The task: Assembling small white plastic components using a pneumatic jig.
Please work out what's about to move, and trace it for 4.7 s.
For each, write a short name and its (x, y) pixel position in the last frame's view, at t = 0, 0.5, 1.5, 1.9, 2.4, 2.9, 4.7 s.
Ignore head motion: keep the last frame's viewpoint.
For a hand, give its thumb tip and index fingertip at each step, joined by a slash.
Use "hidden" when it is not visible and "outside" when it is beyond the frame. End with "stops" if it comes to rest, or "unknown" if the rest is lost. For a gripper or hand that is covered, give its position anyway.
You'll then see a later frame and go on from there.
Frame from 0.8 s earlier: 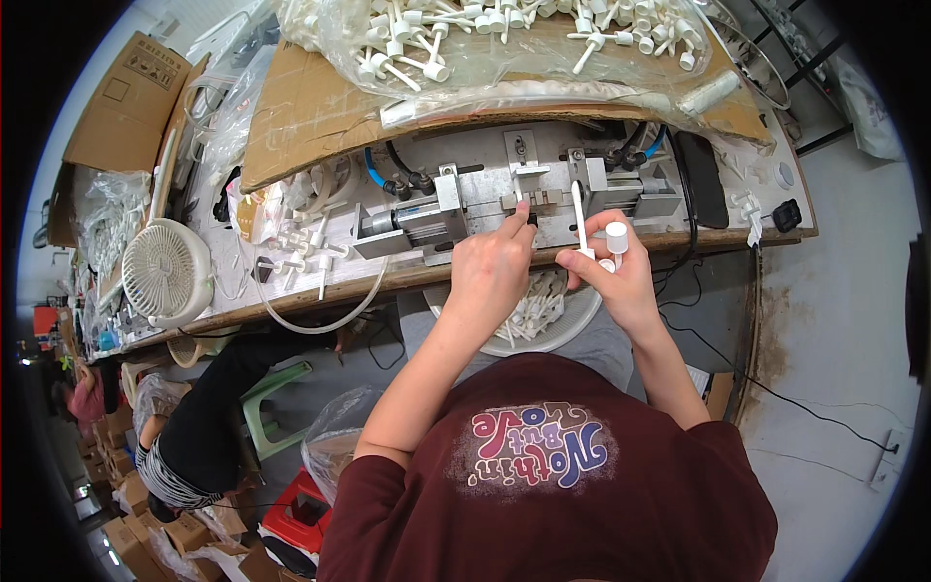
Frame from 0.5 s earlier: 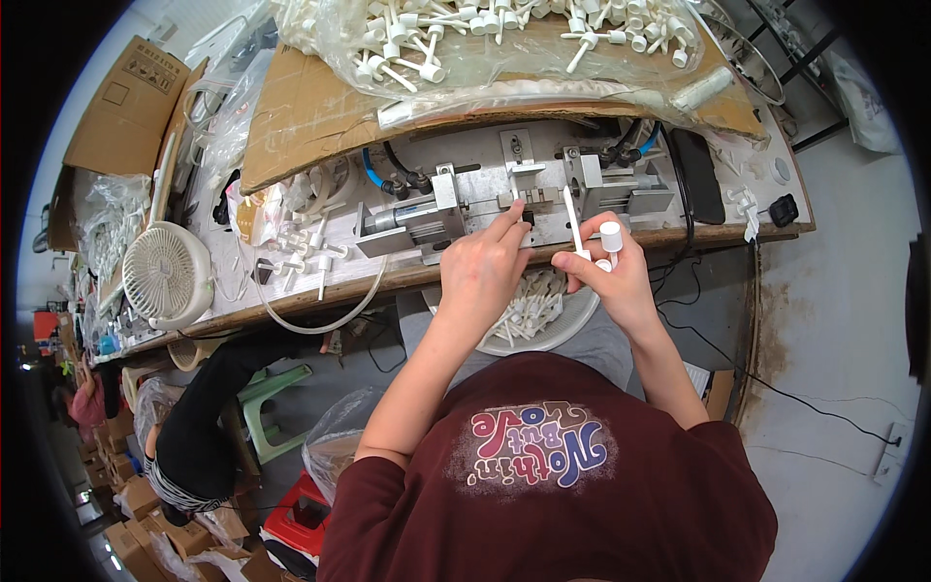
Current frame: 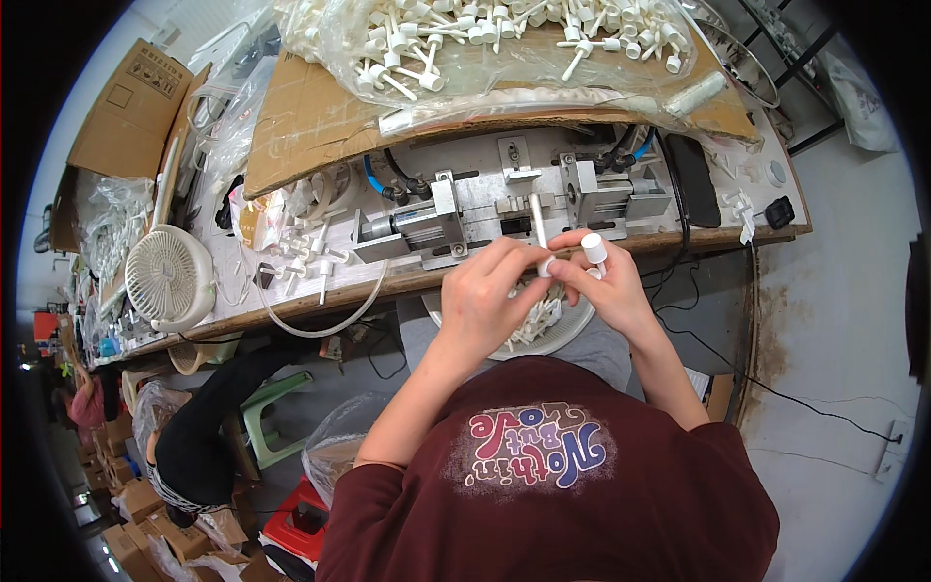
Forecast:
white plastic stemmed cap: (541, 237) (514, 203) (515, 247) hidden hidden hidden hidden
white plastic stemmed cap: (595, 252) (619, 242) (620, 287) (639, 275) (636, 284) (620, 282) (520, 241)
white plastic stemmed cap: (592, 274) (597, 265) (592, 274) (547, 252) (513, 202) (511, 197) hidden
left hand: (544, 278)/(541, 255) (523, 255)/(523, 237) (584, 283)/(588, 268) (558, 282)/(549, 256) (525, 255)/(521, 236) (526, 254)/(520, 235) (528, 291)/(526, 265)
right hand: (553, 266)/(554, 262) (593, 234)/(571, 233) (597, 262)/(584, 227) (614, 250)/(582, 222) (585, 251)/(582, 236) (587, 245)/(585, 217) (501, 80)/(486, 51)

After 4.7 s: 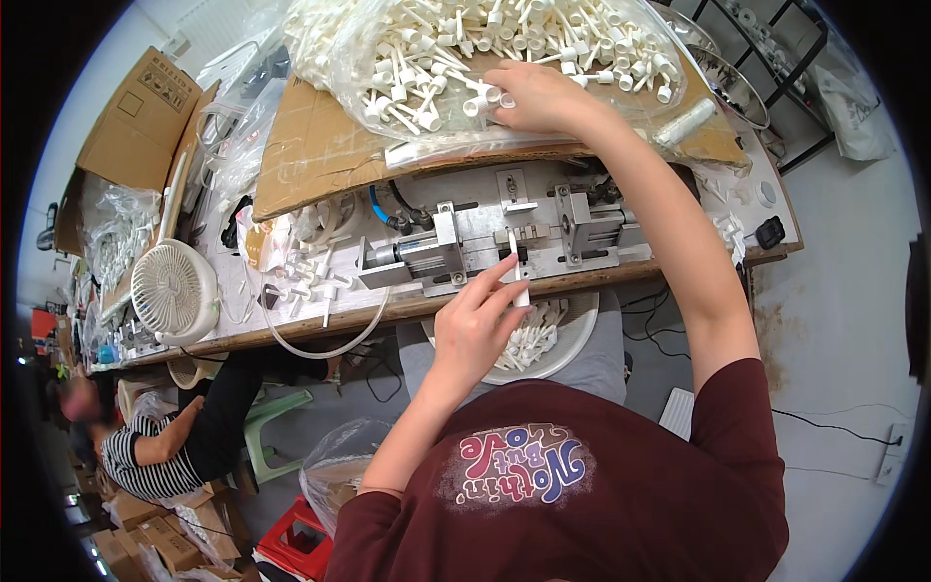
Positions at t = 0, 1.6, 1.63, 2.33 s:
handful of white plastic stemmed caps: (487, 97) (535, 206) (527, 214) (522, 270)
left hand: (524, 312)/(522, 288) (522, 261)/(546, 247) (504, 249)/(544, 237) (517, 270)/(533, 267)
right hand: (501, 109)/(487, 81) (539, 234)/(539, 206) (531, 259)/(527, 231) (535, 295)/(528, 261)

